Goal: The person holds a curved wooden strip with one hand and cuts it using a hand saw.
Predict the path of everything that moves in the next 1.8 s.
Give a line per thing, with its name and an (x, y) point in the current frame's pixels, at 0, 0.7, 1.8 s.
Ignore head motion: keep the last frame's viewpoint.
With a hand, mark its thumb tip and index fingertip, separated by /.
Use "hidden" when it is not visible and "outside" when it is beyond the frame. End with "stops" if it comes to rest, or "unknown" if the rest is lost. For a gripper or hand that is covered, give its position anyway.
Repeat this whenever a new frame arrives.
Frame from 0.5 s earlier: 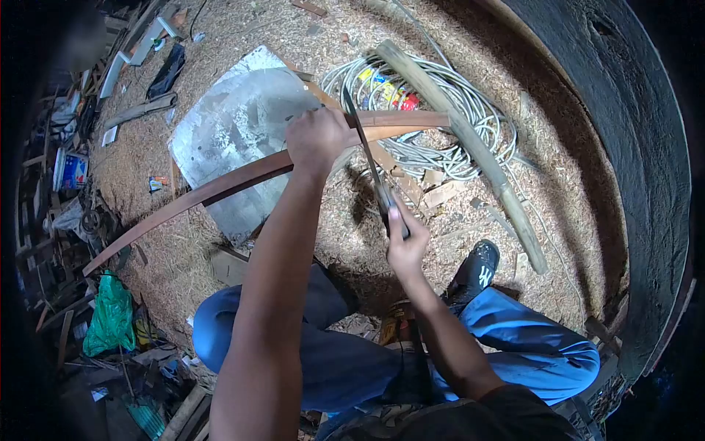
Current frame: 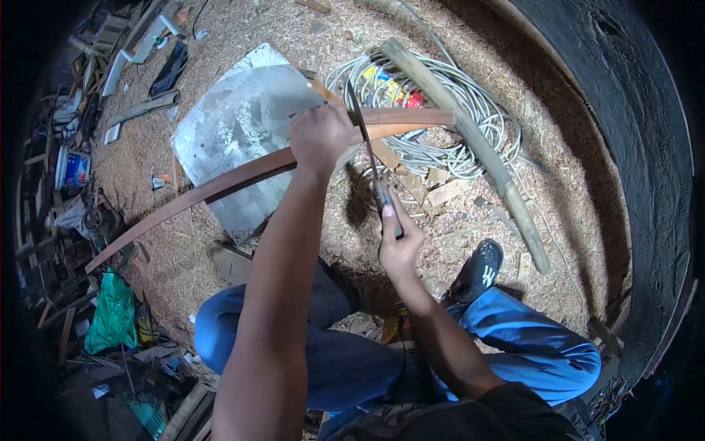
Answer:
hand saw: (373, 165) (387, 194) (406, 193)
right hand: (388, 211)/(393, 191) (406, 248)/(411, 227) (441, 235)/(441, 218)

